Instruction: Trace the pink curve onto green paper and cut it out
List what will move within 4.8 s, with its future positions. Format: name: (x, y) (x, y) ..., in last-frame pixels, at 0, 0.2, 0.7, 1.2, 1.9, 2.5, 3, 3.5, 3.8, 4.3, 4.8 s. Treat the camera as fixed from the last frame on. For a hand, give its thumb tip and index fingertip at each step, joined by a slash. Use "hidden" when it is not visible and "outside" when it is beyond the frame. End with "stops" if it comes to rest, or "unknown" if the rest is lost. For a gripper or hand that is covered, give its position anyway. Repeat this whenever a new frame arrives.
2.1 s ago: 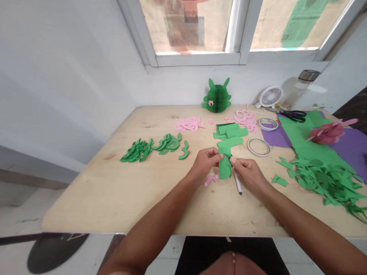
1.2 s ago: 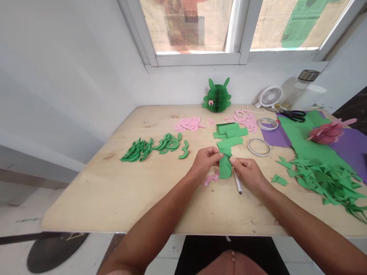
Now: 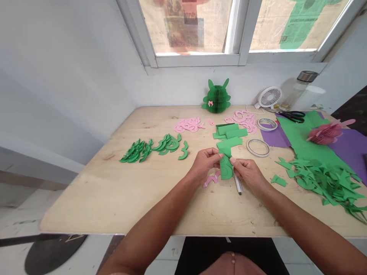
green paper strip with traced curves: (226, 166) (226, 166) (222, 158) (216, 155) (226, 169) (227, 169) (216, 184) (215, 179) (212, 179) (225, 184) (235, 187)
small thread snips: (230, 159) (230, 159) (231, 159) (242, 154) (245, 154) (259, 165) (250, 186) (241, 190) (240, 201) (244, 201) (255, 192)
left hand: (226, 155)/(220, 159) (226, 155)/(220, 159) (220, 151)/(214, 154) (215, 149)/(208, 151) (234, 168)/(233, 163) (237, 204)/(237, 204) (234, 195)/(232, 191) (230, 197)/(229, 194) (226, 197)/(224, 191) (234, 205)/(234, 199) (238, 210)/(233, 210)
right hand: (230, 158)/(241, 173) (230, 158)/(241, 174) (231, 157)/(232, 171) (234, 156)/(232, 160) (237, 157)/(237, 163) (246, 166)/(248, 172) (236, 187)/(237, 192) (240, 196)/(233, 202) (243, 201)/(233, 211) (248, 199)/(239, 211) (241, 193)/(240, 195)

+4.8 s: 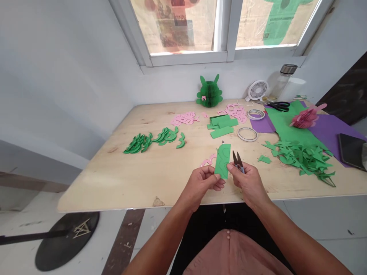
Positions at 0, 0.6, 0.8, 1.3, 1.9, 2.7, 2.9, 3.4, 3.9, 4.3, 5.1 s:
green paper strip with traced curves: (222, 161) (220, 159) (215, 156) (220, 156) (223, 155) (222, 155) (222, 155) (221, 155) (221, 155) stops
small thread snips: (239, 163) (232, 161) (233, 174) (226, 178) (227, 177) stops
left hand: (224, 176)/(221, 178) (218, 170)/(214, 173) (215, 167)/(209, 169) (217, 168)/(213, 171) (220, 167)/(216, 170) (219, 167)/(214, 170) stops
right hand: (227, 164)/(228, 169) (228, 165)/(226, 172) (235, 171)/(225, 179) (227, 178)/(221, 189) stops

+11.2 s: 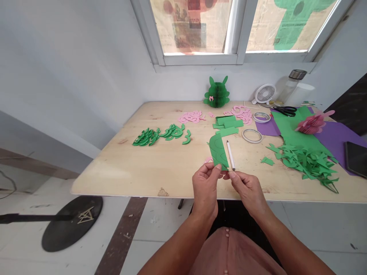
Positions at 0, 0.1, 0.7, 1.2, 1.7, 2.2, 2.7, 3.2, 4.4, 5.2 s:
green paper strip with traced curves: (218, 151) (218, 151) (219, 151) (219, 150) (219, 151) (219, 152) (218, 152) (218, 153) (229, 161) (234, 163)
small thread snips: (228, 173) (228, 173) (229, 172) (229, 171) (228, 171) (228, 172) (228, 171) (227, 172) (242, 163) (247, 164)
left hand: (223, 165)/(221, 167) (222, 165)/(222, 166) (223, 165)/(222, 167) (224, 163)/(222, 167) (223, 163)/(221, 166) (223, 164)/(220, 167) (222, 164)/(220, 166) (222, 164)/(219, 167) (231, 173)/(228, 175) (239, 176)/(235, 177)
right hand: (229, 172)/(221, 179) (229, 172)/(220, 178) (230, 171)/(220, 178) (230, 171)/(221, 179) (228, 170)/(221, 178) (228, 171)/(223, 180) (228, 171)/(223, 181) (228, 170)/(223, 181) (230, 163)/(239, 175) (235, 167)/(241, 176)

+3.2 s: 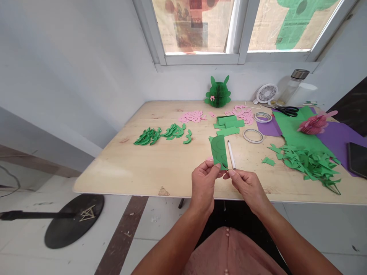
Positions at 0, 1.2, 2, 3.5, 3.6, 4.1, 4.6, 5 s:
green paper strip with traced curves: (219, 153) (230, 161) (235, 163) (226, 167) (225, 165) (217, 166) (221, 165) (218, 159)
small thread snips: (228, 172) (243, 163) (248, 165) (254, 162) (255, 162) (249, 167) (250, 168) (252, 160)
left hand: (223, 164)/(220, 167) (232, 173)/(228, 175) (240, 176)/(236, 178) (209, 167)/(204, 158) (205, 173)/(198, 166) (230, 173)/(227, 172) (232, 174)/(230, 177) (229, 167)/(226, 171)
right hand: (228, 170)/(224, 181) (231, 163)/(240, 175) (236, 167)/(242, 176) (242, 163)/(242, 166) (243, 162)/(243, 165) (236, 167)/(238, 172) (238, 169)/(237, 171) (249, 166)/(241, 166)

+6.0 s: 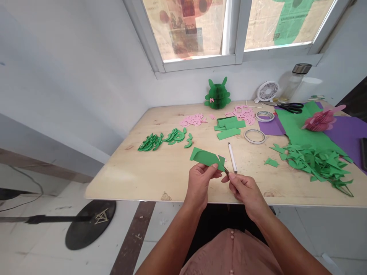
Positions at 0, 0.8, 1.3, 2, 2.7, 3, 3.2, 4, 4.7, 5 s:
green paper strip with traced curves: (208, 159) (213, 158) (215, 159) (215, 158) (216, 157) (217, 158) (216, 158) (220, 181) (220, 180) (214, 175)
small thread snips: (228, 174) (230, 173) (231, 173) (231, 172) (232, 171) (232, 173) (232, 175) (241, 169) (237, 166) (229, 177)
left hand: (220, 164)/(219, 166) (222, 163)/(221, 165) (224, 164)/(224, 166) (225, 164)/(224, 167) (226, 163)/(224, 165) (226, 163)/(224, 167) (226, 162)/(225, 167) (221, 176)/(225, 171) (224, 172)/(220, 176) (216, 168)/(212, 171)
right hand: (229, 172)/(223, 183) (229, 170)/(225, 182) (230, 171)/(227, 183) (229, 169)/(225, 181) (229, 170)/(226, 179) (229, 170)/(227, 179) (229, 169)/(227, 179) (235, 169)/(233, 178) (228, 169)/(231, 176) (232, 176)/(226, 187)

